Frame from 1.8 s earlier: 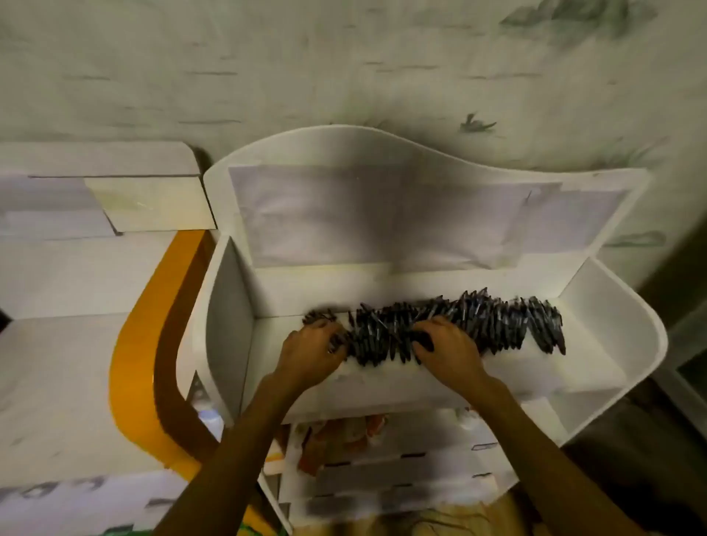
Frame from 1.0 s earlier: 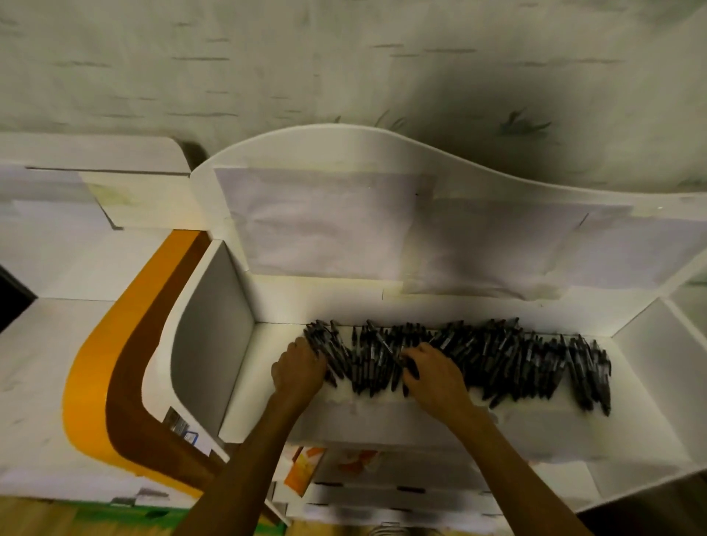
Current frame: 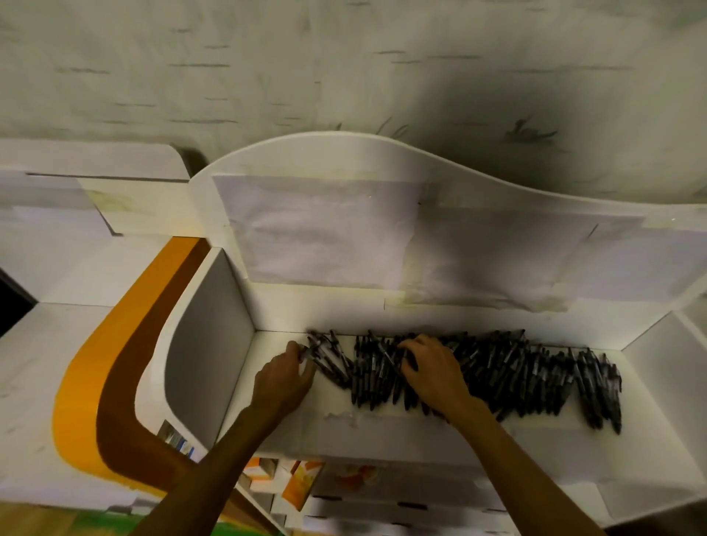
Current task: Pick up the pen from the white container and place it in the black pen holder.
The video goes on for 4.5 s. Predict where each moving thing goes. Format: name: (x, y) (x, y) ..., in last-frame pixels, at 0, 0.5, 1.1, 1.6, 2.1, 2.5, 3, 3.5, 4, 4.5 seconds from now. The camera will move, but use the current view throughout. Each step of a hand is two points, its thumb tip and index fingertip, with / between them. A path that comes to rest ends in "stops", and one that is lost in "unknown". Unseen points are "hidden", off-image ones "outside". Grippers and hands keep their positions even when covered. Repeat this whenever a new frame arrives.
bunch of black pens: (317, 357) (319, 353) (325, 349) (332, 344) (327, 343) (330, 341) (293, 322) (142, 406) outside outside
left hand: (309, 355)/(301, 356) (326, 351)/(309, 368) (332, 355)/(318, 364) (353, 350)/(335, 363) (337, 345)/(323, 363) (340, 352)/(326, 356) (308, 330)/(304, 329) (184, 400)/(181, 427) outside outside
right hand: (403, 355)/(399, 343) (397, 355)/(394, 343) (397, 358)/(394, 347) (400, 358)/(396, 348) (405, 356)/(400, 342) (405, 353)/(400, 341) (397, 344)/(393, 329) (250, 357)/(245, 336) outside outside

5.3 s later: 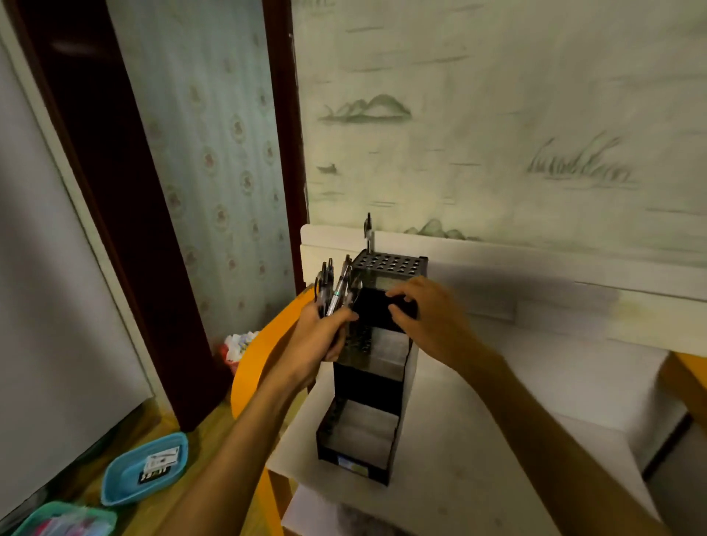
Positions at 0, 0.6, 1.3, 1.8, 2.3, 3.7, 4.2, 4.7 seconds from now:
bunch of black pens: (335, 295) (345, 237) (334, 230) (333, 227) (340, 228) (332, 233) (341, 231) (350, 231)
black click pen: hidden (357, 237) (387, 220) (378, 225) (376, 237) (367, 228) stops
black click pen: hidden hidden hidden hidden (352, 216) (383, 234) stops
black click pen: hidden hidden hidden hidden hidden (347, 231) (362, 224) (383, 223)
left hand: (355, 313)/(342, 321) (362, 250)/(357, 255) (344, 232)/(341, 242) (344, 232)/(347, 245) (347, 230)/(354, 241) (337, 244)/(337, 247) (352, 237)/(356, 237) (368, 239)/(367, 236)
right hand: (389, 307)/(386, 296) (367, 239)/(360, 242) (395, 206)/(400, 203) (382, 213)/(386, 209) (379, 232)/(382, 232) (385, 228)/(390, 235) (390, 215)/(394, 218) (390, 213)/(387, 220)

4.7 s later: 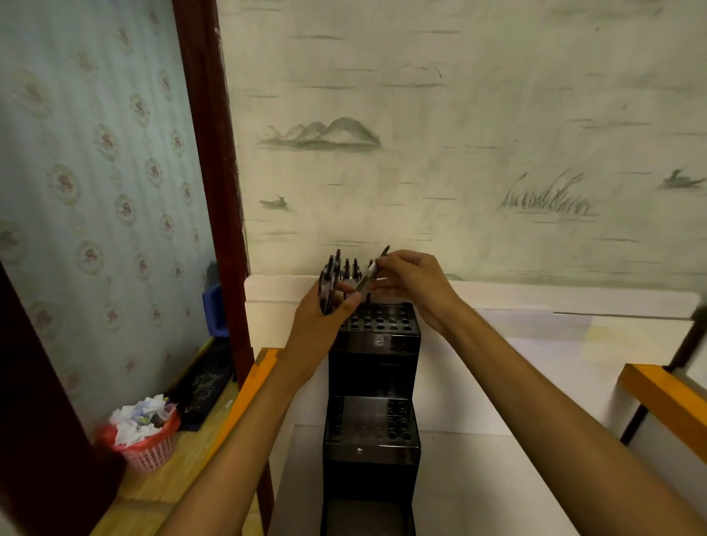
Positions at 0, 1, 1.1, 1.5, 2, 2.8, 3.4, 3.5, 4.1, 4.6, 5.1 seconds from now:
bunch of black pens: (329, 286) (311, 284) (311, 284) (315, 290) (330, 290) hidden hidden hidden hidden hidden hidden
black click pen: (370, 272) (384, 272) (384, 272) (382, 282) stops
black click pen: hidden hidden (322, 272) (330, 275) (365, 284) (400, 270) (392, 279) stops
black click pen: hidden hidden hidden hidden hidden (330, 276) (333, 276) (335, 275) (353, 274) (372, 279) (412, 269)
left hand: (356, 295)/(352, 289) (321, 295)/(322, 305) (320, 291)/(328, 299) (324, 297)/(333, 304) (356, 303)/(355, 297) (327, 291)/(335, 307) (327, 291)/(335, 304) (330, 291)/(338, 303) (340, 290)/(348, 295) (360, 292)/(363, 293) (347, 302)/(342, 289)
right hand: (379, 260)/(373, 268) (387, 255)/(385, 253) (386, 255)/(384, 254) (380, 277)/(383, 280) (368, 270)/(369, 280) (409, 246)/(408, 242) (389, 266)/(392, 264) (389, 266)/(393, 264) (389, 272)/(402, 291) (382, 270)/(379, 272) (419, 244)/(420, 242)

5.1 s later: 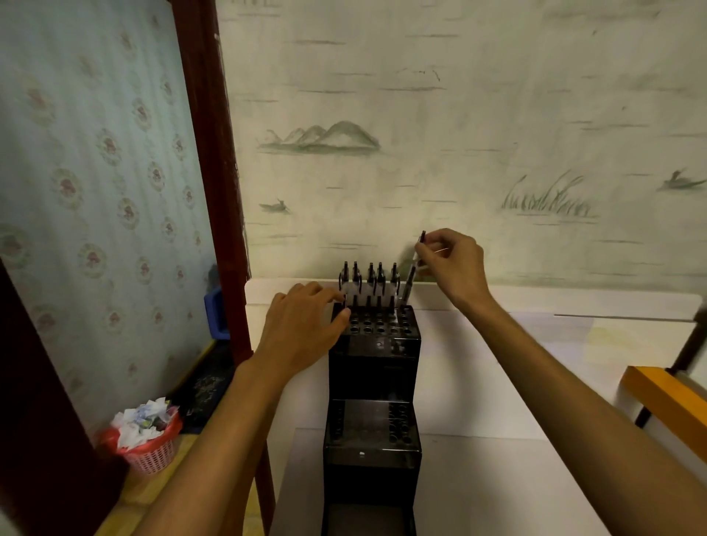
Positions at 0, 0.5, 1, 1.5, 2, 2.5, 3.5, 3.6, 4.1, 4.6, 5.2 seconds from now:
black click pen: (412, 272) (402, 284) (406, 288) (408, 289) (408, 289) hidden hidden hidden hidden hidden hidden
left hand: (347, 305)/(342, 292) (345, 311)/(341, 301) (348, 319)/(346, 311) (420, 348)/(420, 333) (694, 483)/(674, 456) outside outside outside outside outside outside
right hand: (419, 247)/(420, 244) (399, 270)/(404, 266) (404, 279)/(411, 280) (475, 344)/(474, 338) outside outside outside outside outside outside outside

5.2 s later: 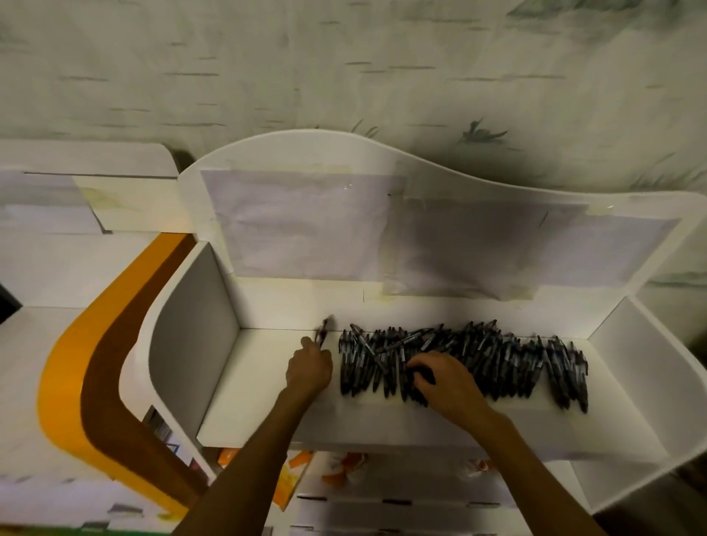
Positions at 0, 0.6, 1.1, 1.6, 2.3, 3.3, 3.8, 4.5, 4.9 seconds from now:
bunch of black pens: (319, 338) (326, 345) (346, 341) (341, 342) (304, 316) (283, 333) (285, 324) (141, 307) outside
left hand: (322, 351)/(313, 353) (328, 357)/(316, 365) (353, 343)/(335, 353) (353, 363)/(331, 360) (323, 339)/(312, 320) (293, 329)/(296, 338) (304, 325)/(306, 337) (168, 311)/(184, 324) outside
right hand: (415, 371)/(407, 363) (417, 370)/(408, 362) (423, 367)/(414, 360) (422, 369)/(413, 361) (396, 354)/(388, 348) (383, 345)/(377, 339) (376, 340)/(370, 336) (227, 296)/(220, 286) outside

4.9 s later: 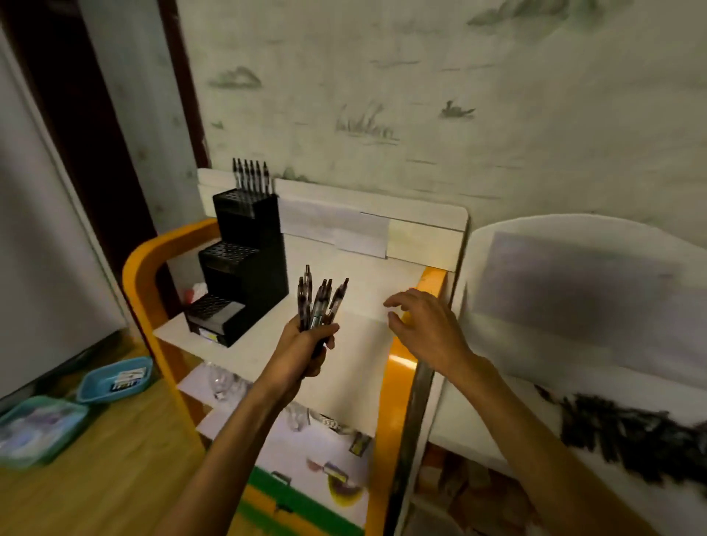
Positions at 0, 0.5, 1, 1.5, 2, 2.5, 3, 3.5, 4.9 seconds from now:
bunch of black pens: (316, 308) (175, 288) (154, 221) (179, 186) (201, 174) (207, 170) (201, 165) stops
black click pen: hidden hidden hidden (195, 187) (213, 179) (222, 170) (227, 163) (229, 178) (221, 175)
black click pen: hidden hidden hidden hidden hidden hidden hidden (214, 163) (235, 168)
left hand: (336, 326)/(330, 334) (191, 301)/(191, 317) (163, 233)/(161, 247) (183, 196)/(189, 206) (207, 188)/(205, 188) (212, 178)/(212, 180) (207, 175)/(204, 176) (207, 171)/(213, 173) (204, 173)/(206, 176)
right hand: (391, 312)/(385, 303) (283, 298)/(285, 290) (241, 245)/(244, 242) (232, 215)/(234, 214) (225, 186)/(230, 185) (229, 162)/(228, 169) (228, 149)/(233, 156) (229, 169)/(234, 181) (234, 155)/(239, 163)

